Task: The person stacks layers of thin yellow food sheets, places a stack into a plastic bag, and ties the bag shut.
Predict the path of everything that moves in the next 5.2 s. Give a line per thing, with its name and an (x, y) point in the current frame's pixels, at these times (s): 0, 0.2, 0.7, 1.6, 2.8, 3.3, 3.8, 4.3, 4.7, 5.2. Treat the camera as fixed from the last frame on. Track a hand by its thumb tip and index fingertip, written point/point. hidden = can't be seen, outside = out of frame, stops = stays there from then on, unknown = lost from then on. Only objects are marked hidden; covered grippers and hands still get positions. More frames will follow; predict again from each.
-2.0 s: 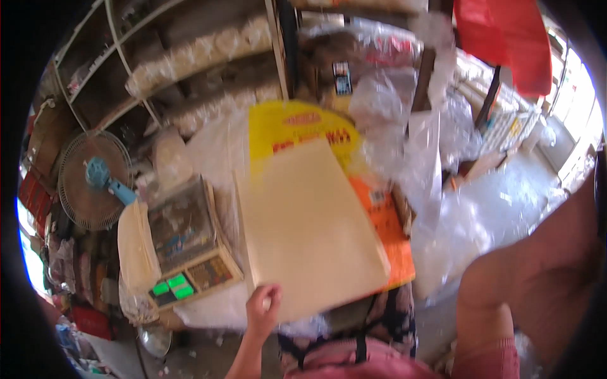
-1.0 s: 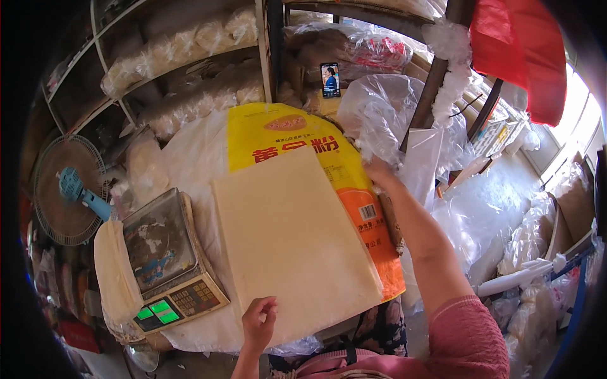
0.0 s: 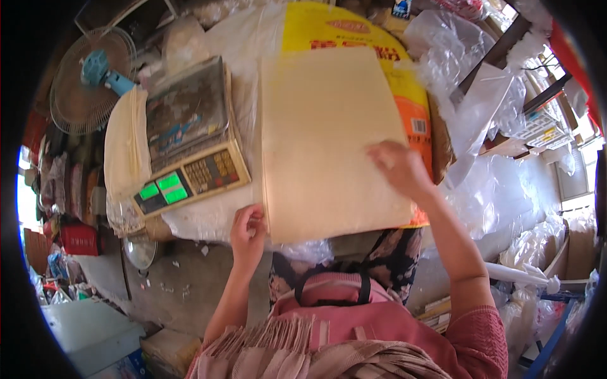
thin yellow food sheet: (332, 142) (332, 142) (332, 135) (341, 107) (339, 140) (335, 143) (344, 146) (331, 118) (330, 117) (312, 155)
left hand: (261, 219)/(260, 208) (268, 225)/(265, 211) (282, 229)/(283, 210) (321, 203)/(328, 180) (311, 157)/(309, 136) (272, 200)/(279, 193) (264, 180)/(264, 172) (314, 190)/(308, 163) (292, 183)/(295, 164) (272, 180)/(245, 152)
right hand: (376, 155)/(373, 146) (320, 222)/(316, 215) (327, 184)/(328, 171) (316, 131)/(308, 129) (380, 200)/(366, 171) (436, 231)/(428, 213) (403, 171)/(403, 161) (393, 147)/(404, 135) (372, 169)/(374, 146) (365, 203)/(348, 188)

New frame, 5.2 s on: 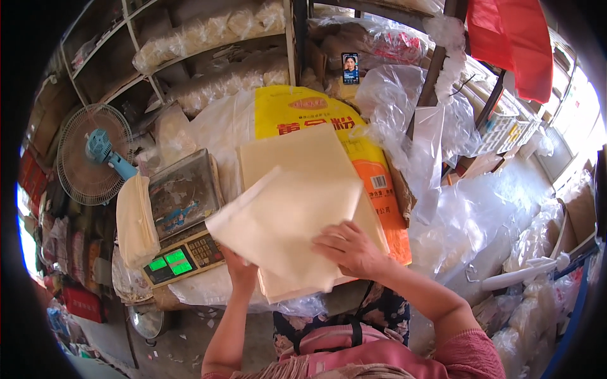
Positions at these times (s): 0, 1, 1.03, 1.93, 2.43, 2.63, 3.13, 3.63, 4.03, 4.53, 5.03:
thin yellow food sheet: (289, 226) (310, 226) (309, 225) (306, 220) (276, 205) (205, 180) (195, 194) (195, 194) (195, 194) (195, 194) hidden
bunch of folded yellow food sheets: (136, 221) (136, 221) (136, 221) (136, 221) (136, 221) (136, 221) (136, 221) (132, 221) (133, 217) (173, 178) (198, 193)
left hand: (259, 249)/(234, 229) (271, 262)/(269, 247) (270, 255)/(267, 241) (292, 222)/(279, 205) (267, 236)/(254, 218) (208, 204)/(186, 185) (117, 214)/(112, 226) (123, 214)/(121, 220) (125, 213)/(122, 212) (160, 176)/(152, 161) (187, 187)/(182, 176)
right hand: (335, 255)/(316, 245) (358, 257)/(351, 228) (357, 248)/(354, 226) (328, 216)/(326, 196) (317, 249)/(315, 234) (322, 248)/(318, 231) (318, 250)/(314, 231) (319, 250)/(316, 231) stops

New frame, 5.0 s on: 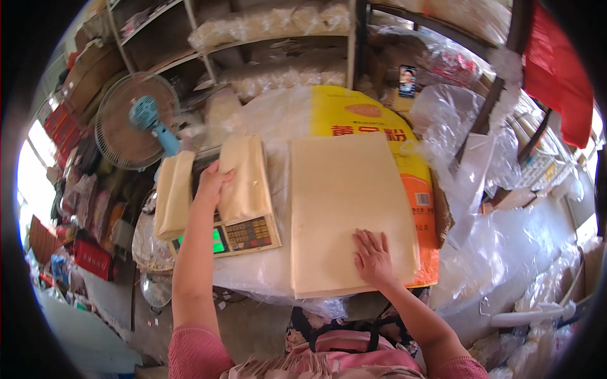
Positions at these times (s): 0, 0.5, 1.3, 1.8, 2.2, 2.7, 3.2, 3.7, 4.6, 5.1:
thin yellow food sheet: (351, 210) (351, 210) (351, 210) (347, 215) (352, 202) (354, 182) (362, 221) (359, 232) (345, 194) (334, 215)
bunch of folded yellow food sheets: (244, 178) (233, 175) (228, 178) stops
left hand: (233, 171)/(229, 159) (267, 211)/(258, 184) (284, 271)/(278, 253) (305, 278)/(300, 256) (335, 273)/(331, 247) (335, 273)/(331, 246) (310, 254)/(306, 237) (291, 251)/(294, 249) (323, 258)/(324, 238) (301, 238)/(279, 217)
right hand: (357, 254)/(357, 236) (355, 256)/(356, 238) (313, 285)/(312, 279) (333, 234)/(336, 229) (351, 216)/(344, 202) (365, 184)/(356, 174) (367, 279)/(356, 259) (430, 259)/(429, 253) (389, 247)/(383, 226) (381, 251)/(367, 246)

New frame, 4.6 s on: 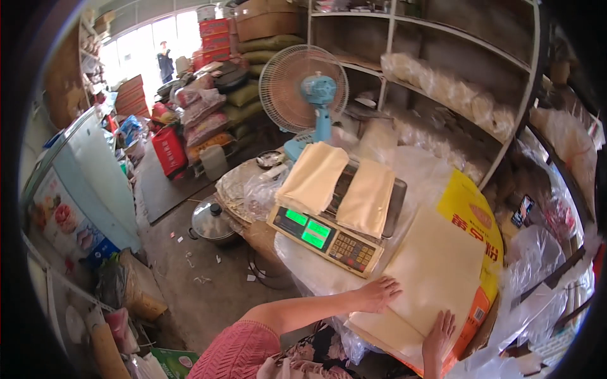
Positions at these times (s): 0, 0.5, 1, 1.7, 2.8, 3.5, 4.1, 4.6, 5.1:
thin yellow food sheet: (438, 270) (430, 281) (427, 290) (437, 285) (419, 281) stops
left hand: (386, 306)/(398, 292) (392, 281)/(387, 254) (395, 309)/(402, 284) (417, 272)/(412, 256) (411, 287)/(415, 270) (410, 286)/(413, 268) (413, 281)/(420, 266) (418, 285)/(419, 268) (388, 287)/(401, 267)
right hand: (434, 331)/(444, 312) (438, 328)/(434, 318) (436, 325)/(449, 315) (454, 307)/(460, 304) (510, 233)/(518, 233) (513, 203)/(528, 209) unknown

